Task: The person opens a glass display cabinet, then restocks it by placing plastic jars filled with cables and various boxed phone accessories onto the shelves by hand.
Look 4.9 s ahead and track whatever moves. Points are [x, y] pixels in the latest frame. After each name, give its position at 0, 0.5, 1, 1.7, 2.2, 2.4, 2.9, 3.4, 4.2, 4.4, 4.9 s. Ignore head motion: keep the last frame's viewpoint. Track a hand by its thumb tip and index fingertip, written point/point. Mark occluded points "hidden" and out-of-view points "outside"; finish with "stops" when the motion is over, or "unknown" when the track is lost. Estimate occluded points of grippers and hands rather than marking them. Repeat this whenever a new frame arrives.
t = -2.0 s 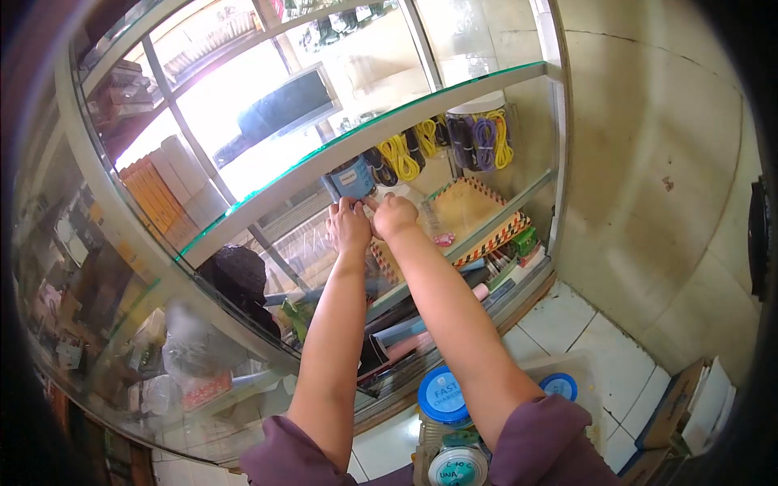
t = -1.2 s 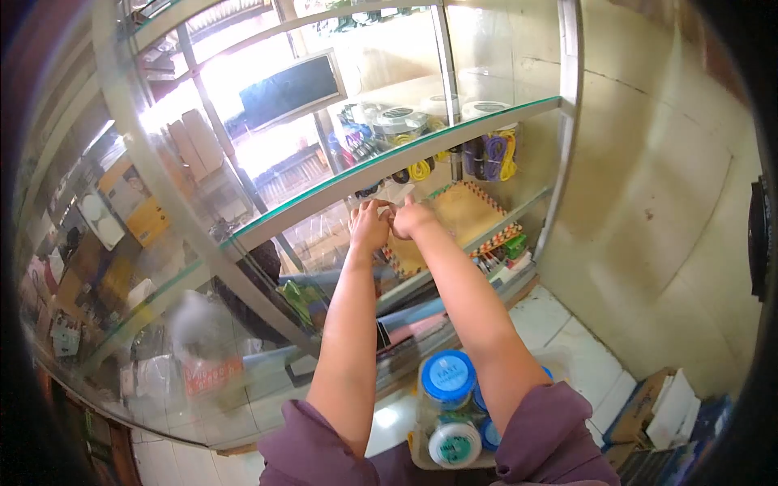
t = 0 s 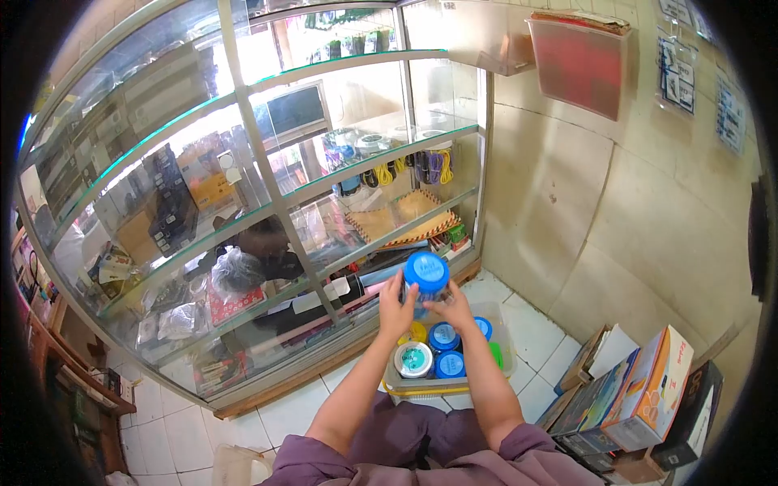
blue-lidded cable jar: [425, 281] [368, 217] [348, 205] [329, 195] [328, 193] [330, 192] [324, 195] stops
white-lidded cable jar: [413, 360] [413, 360] [413, 360] [413, 360] [413, 360] [413, 360] [413, 360] [413, 360] [401, 261] [378, 218] [340, 209]
left hand: [415, 287]/[400, 270] [370, 231]/[341, 209] [346, 239]/[337, 236] [338, 203]/[319, 205] [334, 203]/[312, 200] [338, 200]/[312, 200] [357, 238]/[352, 229] [395, 358]/[388, 344] [391, 291]/[368, 260] [377, 245]/[351, 228] [341, 237]/[321, 222]
right hand: [422, 306]/[437, 275] [371, 234]/[393, 216] [364, 229]/[364, 223] [339, 211]/[343, 207] [340, 209]/[347, 208] [346, 212]/[349, 209] [375, 244]/[367, 233] [430, 362]/[442, 336] [396, 288]/[425, 244] [372, 240]/[404, 202] [350, 236]/[360, 198]

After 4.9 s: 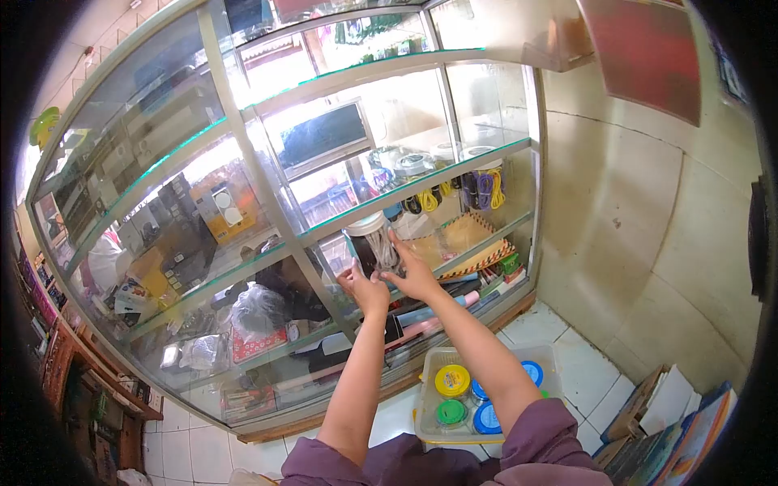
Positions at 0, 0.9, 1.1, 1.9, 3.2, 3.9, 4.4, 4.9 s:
white-lidded cable jar: [372, 245] [339, 240] [334, 242] [330, 243] [333, 244] [328, 237] stops
square green-lidded jar: [536, 406] [536, 406] [536, 406] [536, 406] [536, 406] [536, 406] [520, 410] [519, 407]
left hand: [374, 277]/[350, 260] [340, 253]/[329, 256] [333, 246]/[329, 246] [337, 234]/[322, 248] [348, 231]/[333, 243] [444, 380]/[441, 361] [495, 434]/[481, 399] [502, 431]/[479, 400]
right hand: [383, 277]/[395, 232] [360, 251]/[354, 242] [353, 255]/[343, 246] [350, 255]/[345, 246] [347, 256]/[343, 250] [461, 380]/[463, 353] [525, 428]/[532, 390] [526, 425]/[530, 388]

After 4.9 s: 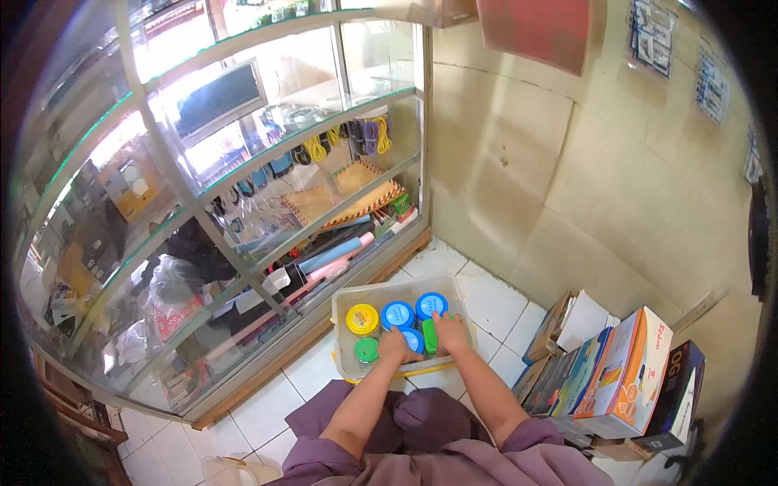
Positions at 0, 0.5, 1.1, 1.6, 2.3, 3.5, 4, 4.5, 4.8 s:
blue-lidded cable jar: [411, 343] [317, 235] [287, 180] [295, 173] [310, 158] [314, 154] [302, 154] stops
square green-lidded jar: [430, 335] [384, 212] [339, 165] [339, 154] [340, 144] stops
left hand: [420, 360]/[390, 334] [344, 243]/[295, 220] [310, 179]/[267, 175] [312, 167]/[270, 167] [319, 176]/[292, 169] [322, 180]/[300, 174] [337, 198]/[331, 189] [381, 336]/[369, 311] [401, 343]/[392, 314]
right hand: [442, 352]/[437, 317] [388, 232]/[392, 177] [330, 172]/[357, 139] [344, 183]/[360, 156] [342, 183]/[344, 169] [343, 175]/[351, 157] [350, 194]/[349, 185] [431, 320]/[434, 297] [430, 333]/[444, 305]

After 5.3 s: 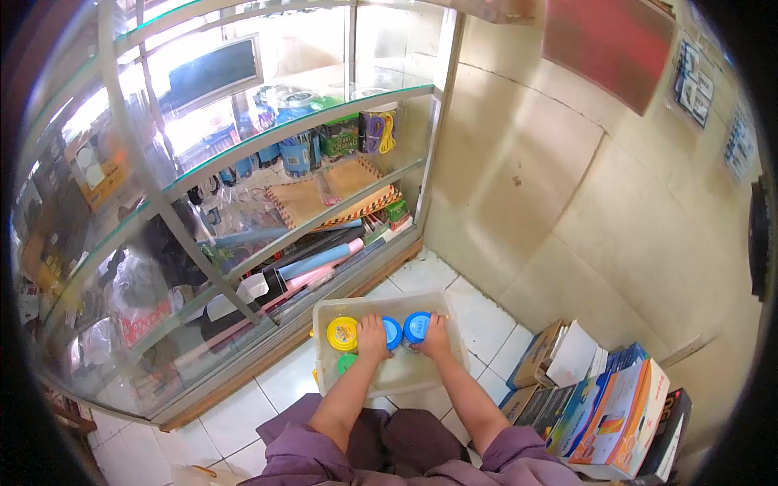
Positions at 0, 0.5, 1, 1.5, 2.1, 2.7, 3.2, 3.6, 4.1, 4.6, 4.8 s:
blue-lidded cable jar: [387, 334] [380, 306] [253, 212] [238, 201] [237, 195] [232, 186] [228, 187] [226, 186] [227, 185] [219, 191] [219, 191]
blue-lidded cable jar: [418, 329] [424, 296] [320, 196] [293, 186] [286, 172] [272, 170] [266, 167] [263, 165] stops
left hand: [388, 351]/[377, 316] [393, 333]/[360, 293] [284, 231]/[215, 201] [265, 207]/[203, 194] [257, 224]/[242, 223] [242, 206]/[223, 207] [251, 204]/[224, 204] [255, 202]/[223, 202] [258, 203]/[231, 203] [280, 224]/[271, 224] [300, 272]/[283, 254]
right hand: [411, 347]/[432, 313] [412, 316]/[447, 278] [300, 216]/[356, 160] [273, 190]/[321, 159] [295, 209]/[299, 195] [288, 208]/[291, 185] [282, 196]/[277, 188] [283, 201]/[273, 184] [288, 206]/[280, 181] [308, 248]/[301, 227] [359, 301]/[357, 281]

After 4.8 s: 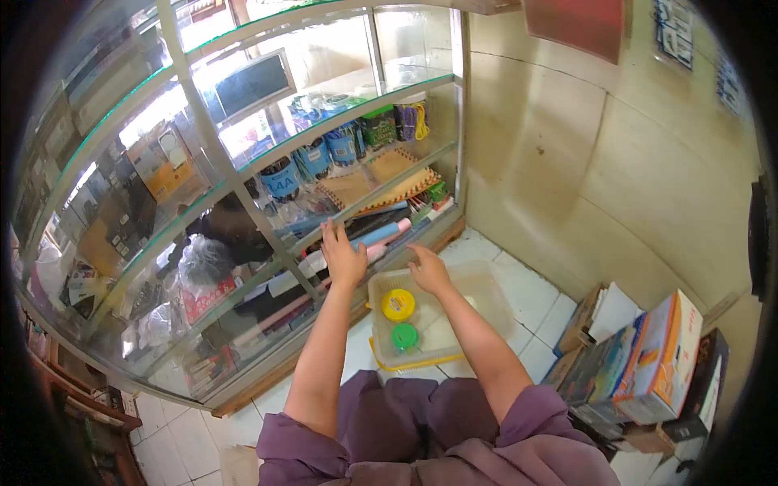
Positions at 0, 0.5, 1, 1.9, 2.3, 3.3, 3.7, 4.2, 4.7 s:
yellow-lidded clear jar: [397, 306] [399, 305] [397, 301] [381, 175] [358, 166] [338, 155] stops
small jar with round green lid: [405, 337] [410, 335] [409, 330] [335, 202] [314, 190] [299, 183] stops
left hand: [356, 239]/[341, 224] [416, 330]/[399, 319] [418, 341]/[393, 324] [353, 208]/[309, 192] [330, 189]/[290, 185] [315, 207]/[301, 208] [315, 204]/[307, 202] [321, 204]/[314, 204] [338, 236]/[328, 225]
right hand: [409, 266]/[407, 247] [408, 317]/[415, 288] [397, 318]/[407, 286] [367, 184]/[406, 150] [348, 173]/[387, 142] [355, 191]/[364, 191] [354, 190]/[355, 187] [354, 191]/[355, 187] [374, 241]/[374, 223]

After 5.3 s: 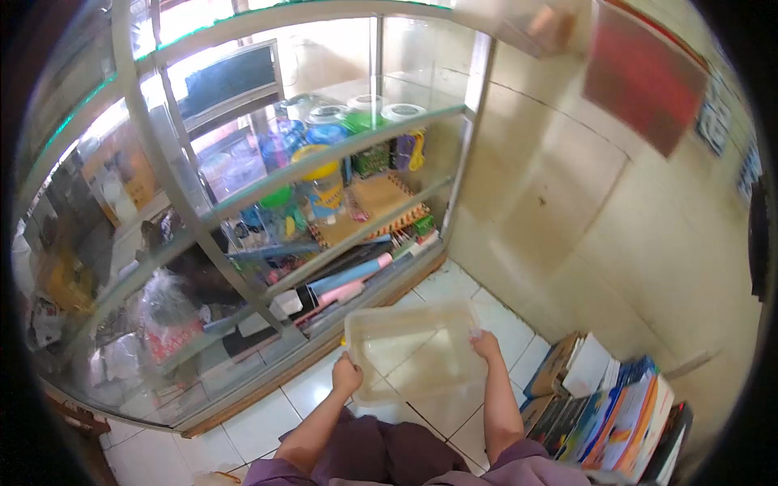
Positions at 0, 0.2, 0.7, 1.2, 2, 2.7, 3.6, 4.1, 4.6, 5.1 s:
clear plastic bin with yellow handles: [415, 352] [415, 358] [390, 363] [303, 412] outside outside outside outside outside hidden
left hand: [356, 367]/[348, 357] [348, 366]/[340, 355] [313, 384]/[304, 372] [242, 463]/[230, 452] unknown
right hand: [465, 340]/[472, 334] [471, 343]/[471, 340] [446, 337]/[448, 340] [337, 380]/[343, 375] [183, 473]/[184, 464] outside outside [210, 419]/[203, 399] [306, 307]/[310, 292] [347, 303]/[358, 287]

